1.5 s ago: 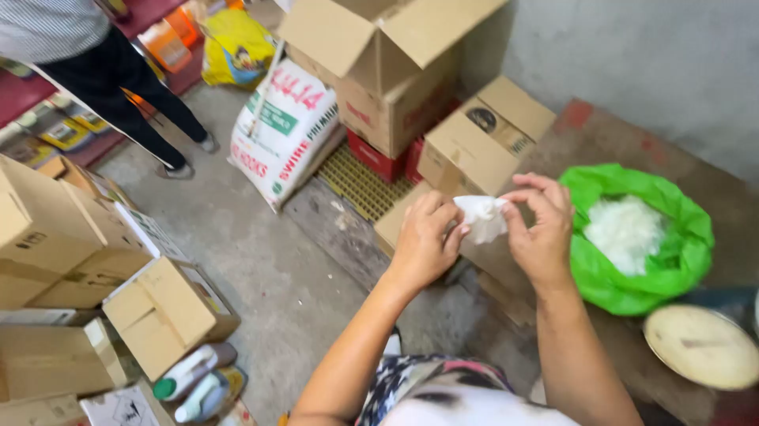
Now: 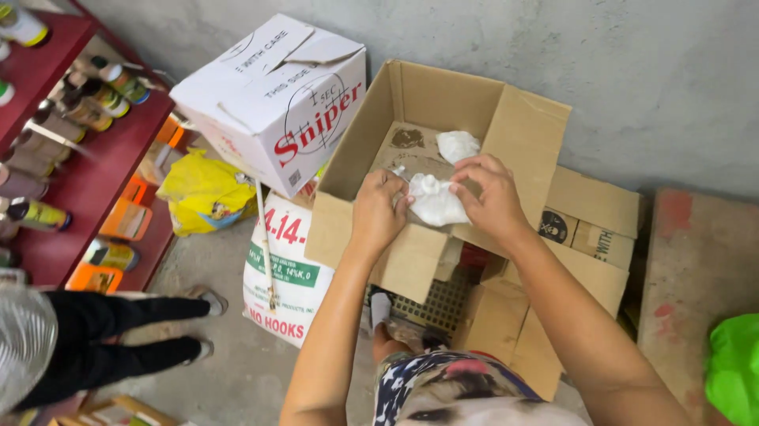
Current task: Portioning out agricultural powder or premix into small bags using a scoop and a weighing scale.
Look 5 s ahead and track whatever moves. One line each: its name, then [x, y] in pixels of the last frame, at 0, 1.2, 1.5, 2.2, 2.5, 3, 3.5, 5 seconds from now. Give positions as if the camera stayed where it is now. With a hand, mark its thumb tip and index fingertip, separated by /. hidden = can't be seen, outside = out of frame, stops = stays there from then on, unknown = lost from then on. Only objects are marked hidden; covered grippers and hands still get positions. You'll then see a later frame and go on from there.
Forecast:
small filled white plastic bag: [436, 201] [411, 222] [411, 222] hidden hidden hidden hidden hidden
left hand: [408, 199]/[404, 193] [515, 238]/[525, 224] [612, 338]/[630, 327] outside outside outside outside outside
right hand: [453, 187]/[456, 181] [539, 260]/[549, 249] [630, 361]/[649, 355] outside outside outside outside outside

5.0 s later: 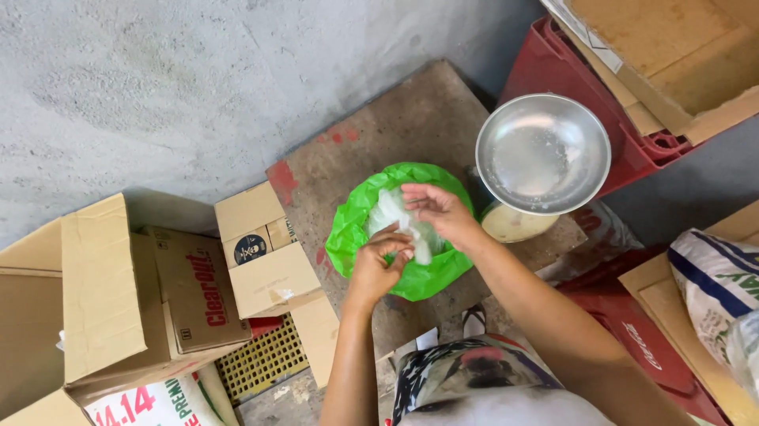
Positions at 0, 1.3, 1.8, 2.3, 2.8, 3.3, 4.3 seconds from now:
thin translucent plastic bag: [401, 222] [414, 190] [520, 150] [545, 144] [539, 157] [526, 155] [543, 155]
left hand: [406, 254]/[410, 249] [413, 162]/[398, 155] [544, 115]/[540, 115] [518, 136]/[506, 137] [520, 146]/[518, 135] [490, 122]/[498, 117] [499, 160]/[509, 148]
right hand: [416, 215]/[404, 191] [430, 215]/[435, 204] [536, 161]/[547, 143] [624, 131]/[604, 125] [598, 142]/[582, 137] [560, 153]/[552, 155] [579, 151]/[582, 125]

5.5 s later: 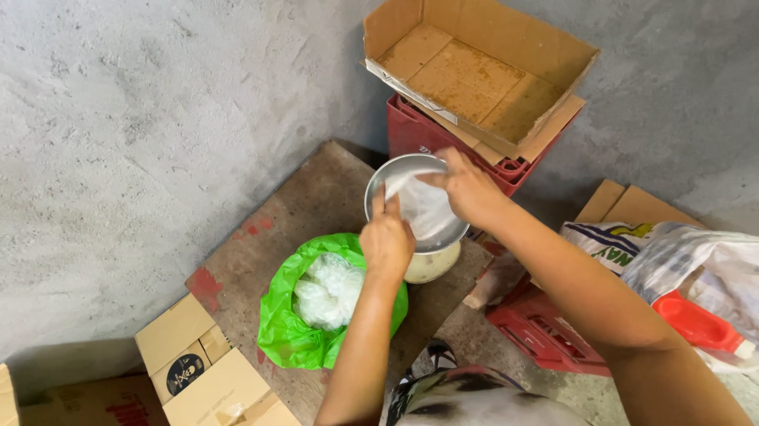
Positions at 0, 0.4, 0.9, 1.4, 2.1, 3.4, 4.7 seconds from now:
thin translucent plastic bag: [423, 205] [417, 205] [420, 219] [452, 229] stops
red plastic scoop: [696, 324] [696, 324] [696, 324] [696, 324] [662, 329] [701, 341] [711, 319]
left hand: [399, 223]/[392, 193] [404, 233]/[390, 203] [422, 252]/[408, 217] [567, 303]/[574, 261] [699, 321]/[672, 270] [682, 294]/[676, 268] [684, 296]/[681, 268]
right hand: [452, 190]/[420, 177] [452, 198]/[416, 180] [459, 232]/[427, 204] [625, 331]/[630, 321] [684, 346]/[685, 334] [709, 342]/[720, 349] [717, 328]/[727, 333]

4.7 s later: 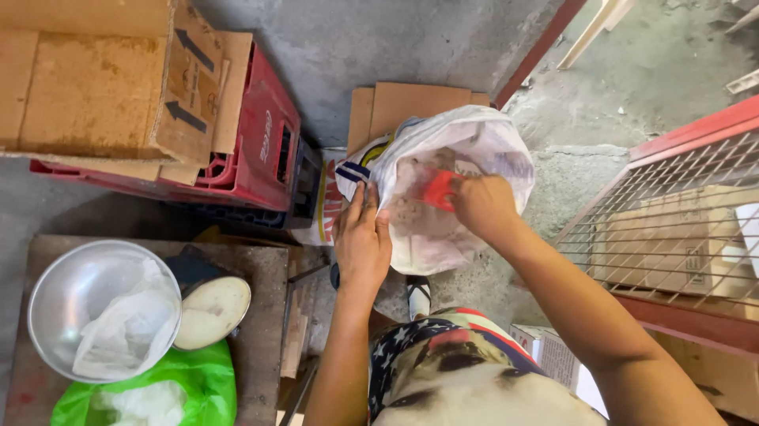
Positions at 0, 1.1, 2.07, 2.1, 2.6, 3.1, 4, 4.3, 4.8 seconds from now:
red plastic scoop: [442, 191] [433, 219] [406, 203] [409, 210] [421, 200] [420, 208] [437, 202] [432, 198] [423, 211]
right hand: [447, 198]/[456, 195] [448, 210]/[452, 206] [426, 208]/[432, 204] [423, 212]/[428, 206] [434, 207]/[451, 207] [427, 210]/[436, 202] [452, 211]/[455, 206] [440, 206]/[443, 197] [434, 216]/[440, 199]

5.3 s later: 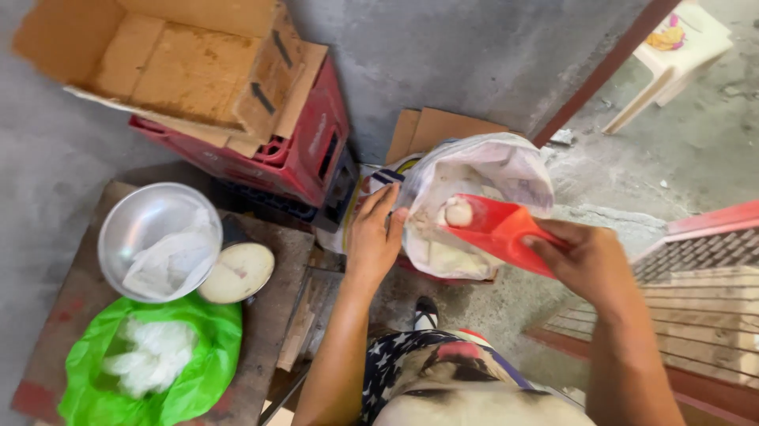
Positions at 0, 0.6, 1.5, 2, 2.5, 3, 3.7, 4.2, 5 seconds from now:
thin translucent plastic bag: [170, 259] [170, 259] [198, 234] [207, 233] [187, 238] stops
red plastic scoop: [504, 233] [324, 253] [163, 235] [185, 244] [394, 248] [497, 236] [466, 222] [442, 194] [450, 209]
left hand: [403, 209]/[395, 185] [181, 282]/[176, 262] [164, 259]/[158, 227] [166, 264]/[153, 237] [254, 281]/[240, 260] [435, 255]/[413, 239] [423, 256]/[437, 267] stops
right hand: [532, 241]/[535, 225] [352, 252]/[353, 232] [182, 250]/[186, 249] [204, 246]/[200, 227] [426, 241]/[419, 242] [515, 226]/[518, 232] [478, 215]/[485, 214] [455, 198]/[464, 200] [463, 206]/[471, 205]

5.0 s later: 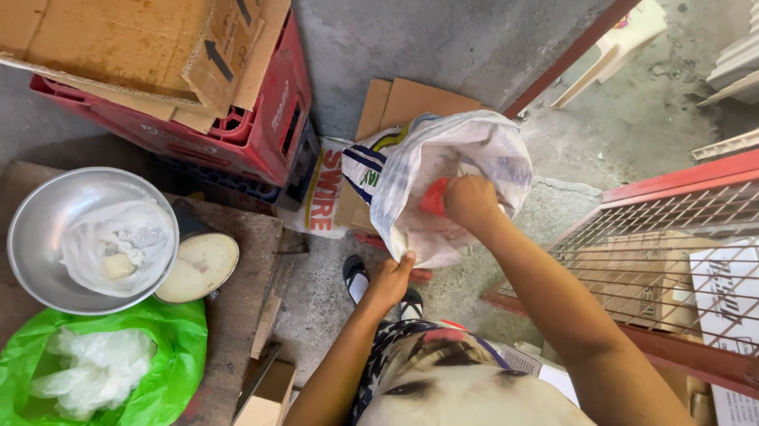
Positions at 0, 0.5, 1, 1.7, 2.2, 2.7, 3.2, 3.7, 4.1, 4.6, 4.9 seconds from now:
thin translucent plastic bag: [117, 247] [117, 247] [117, 247] [117, 247] [117, 247] [117, 247] [153, 251] [124, 267] [108, 285] stops
red plastic scoop: [435, 198] [433, 199] [434, 207] [447, 209] [503, 278] [369, 305] [142, 289] [110, 275] [276, 243] [520, 234] [538, 250]
left hand: [409, 252]/[423, 262] [407, 251]/[421, 260] [411, 255]/[419, 267] [411, 255]/[418, 263] [408, 297]/[399, 275] [188, 373]/[163, 356] [117, 286]/[99, 259] [94, 298]/[66, 270] [152, 321]/[122, 301] [384, 289]/[367, 266] [435, 277]/[410, 279]
right hand: [450, 194]/[457, 193] [444, 199]/[455, 197] [444, 212]/[454, 210] [466, 217]/[471, 202] [543, 292]/[541, 266] [414, 311]/[412, 275] [172, 294]/[155, 266] [150, 281]/[135, 255] [312, 259]/[316, 238] [565, 248]/[567, 234] [565, 256]/[570, 235]

